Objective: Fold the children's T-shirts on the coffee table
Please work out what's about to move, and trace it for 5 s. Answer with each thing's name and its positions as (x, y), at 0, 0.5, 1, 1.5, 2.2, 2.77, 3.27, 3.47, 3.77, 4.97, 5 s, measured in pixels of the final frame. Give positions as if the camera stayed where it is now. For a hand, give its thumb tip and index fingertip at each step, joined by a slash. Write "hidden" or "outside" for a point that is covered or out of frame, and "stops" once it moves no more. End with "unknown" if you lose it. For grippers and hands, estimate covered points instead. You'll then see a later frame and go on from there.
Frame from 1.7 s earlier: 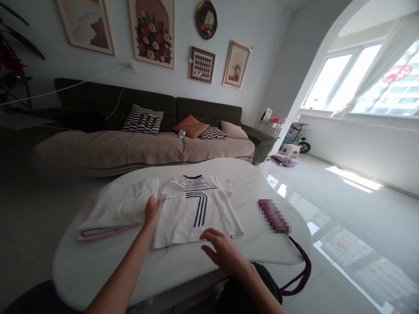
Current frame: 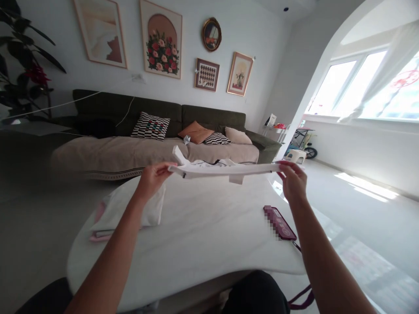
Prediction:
white T-shirt with navy collar and number 7: (223, 169) (213, 225) (213, 226) (214, 226) (215, 223) (215, 223) (214, 227) (213, 226) (216, 224) (225, 223) (224, 225)
left hand: (176, 171)/(176, 168) (185, 273)/(188, 269) (200, 233)/(197, 219) (200, 232)/(198, 218) (200, 232)/(197, 217) (189, 225)/(191, 222) (183, 220)/(187, 220) (176, 216)/(180, 215) unknown
right hand: (280, 167)/(279, 164) (268, 244)/(266, 243) (228, 231)/(227, 225) (236, 196)/(238, 197) (212, 201)/(212, 194) (191, 213)/(190, 205) (179, 276)/(175, 263) (184, 275)/(176, 272) (198, 254)/(191, 257) (218, 251)/(220, 245) (218, 253)/(220, 245)

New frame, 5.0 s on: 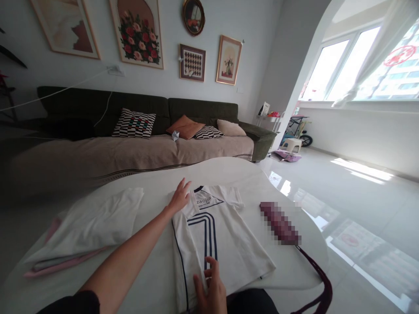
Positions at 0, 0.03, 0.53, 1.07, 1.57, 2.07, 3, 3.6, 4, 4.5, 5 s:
white T-shirt with navy collar and number 7: (213, 231) (213, 232) (212, 232) (206, 233) (202, 236) (201, 236) (204, 237) (198, 241) (193, 244) (192, 242) (191, 241)
left hand: (185, 195)/(189, 185) (182, 195)/(184, 185) (175, 199)/(172, 201) (165, 212)/(163, 203) (168, 251)/(172, 232) (167, 253)/(171, 233) (172, 256)/(176, 234) stops
right hand: (201, 273)/(204, 263) (201, 276)/(205, 264) (180, 296)/(180, 268) (164, 297)/(168, 272) (193, 209)/(195, 211) (191, 210)/(193, 208) (232, 219)/(236, 215) unknown

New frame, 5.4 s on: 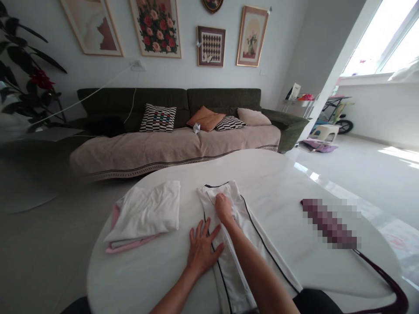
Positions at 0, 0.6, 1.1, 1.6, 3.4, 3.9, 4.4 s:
white T-shirt with navy collar and number 7: (236, 234) (235, 235) (233, 232) (232, 231) (233, 271) (228, 250) (227, 244)
right hand: (217, 200)/(215, 200) (221, 193)/(218, 193) (224, 195)/(226, 186) (219, 191)/(228, 183) outside (248, 223)/(242, 219) (243, 214)/(235, 207)

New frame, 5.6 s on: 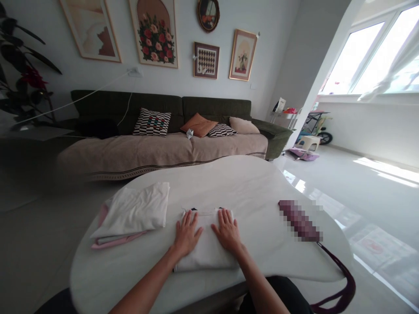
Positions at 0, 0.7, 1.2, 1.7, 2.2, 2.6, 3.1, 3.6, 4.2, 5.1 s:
white T-shirt with navy collar and number 7: (207, 240) (206, 257) (211, 248) (204, 256) (213, 243) (219, 237) (244, 193) (248, 192) stops
white T-shirt with pink print: (136, 208) (136, 208) (136, 208) (136, 208) (136, 208) (136, 208) (136, 208) (136, 210) (194, 246) outside
left hand: (199, 226)/(197, 213) (190, 222)/(197, 219) (185, 214)/(192, 212) (175, 222)/(180, 212) (171, 261)/(173, 247) (173, 263)/(174, 249) (174, 262)/(176, 249) (173, 263)/(176, 250) (162, 265)/(166, 257) outside
right hand: (214, 223)/(220, 211) (234, 231)/(231, 225) (237, 218)/(239, 219) (188, 304)/(175, 287) (217, 254)/(218, 236) (201, 270)/(208, 243) (232, 201)/(237, 194) (163, 220)/(160, 212) (233, 263)/(230, 259) outside

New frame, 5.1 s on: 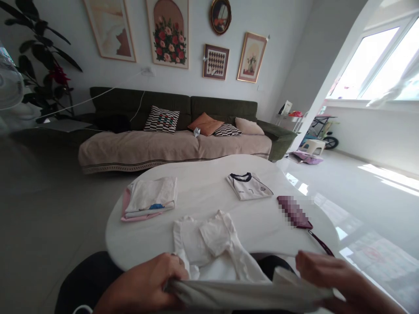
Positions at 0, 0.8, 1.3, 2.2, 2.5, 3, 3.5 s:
white T-shirt with pink print: (216, 257) (210, 216) (208, 214) (212, 217) (214, 214) (235, 182) (223, 187)
left hand: (183, 293)/(177, 295) (178, 266)/(188, 259) (174, 257)/(179, 253) (174, 247)/(170, 246) (174, 243)/(173, 241) (133, 157)/(129, 152) (152, 131)/(150, 129)
right hand: (300, 262)/(294, 253) (263, 257)/(258, 251) (248, 242)/(241, 234) (264, 227)/(263, 226) (269, 216)/(266, 214) (383, 138)/(391, 132) (317, 116)/(312, 115)

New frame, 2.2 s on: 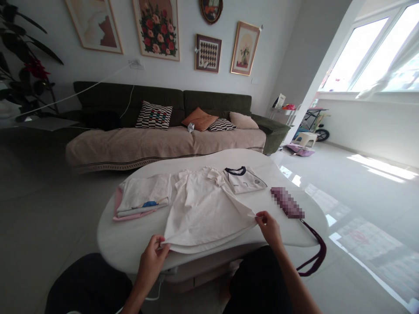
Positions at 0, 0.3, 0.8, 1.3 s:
white T-shirt with pink print: (206, 211) (207, 208) (224, 175) (214, 180)
left hand: (167, 243)/(164, 243) (167, 239)/(166, 237) (113, 151)/(108, 146) (136, 124)/(134, 121)
right hand: (257, 219)/(256, 217) (262, 207)/(259, 206) (370, 123)/(378, 116) (307, 104)/(302, 104)

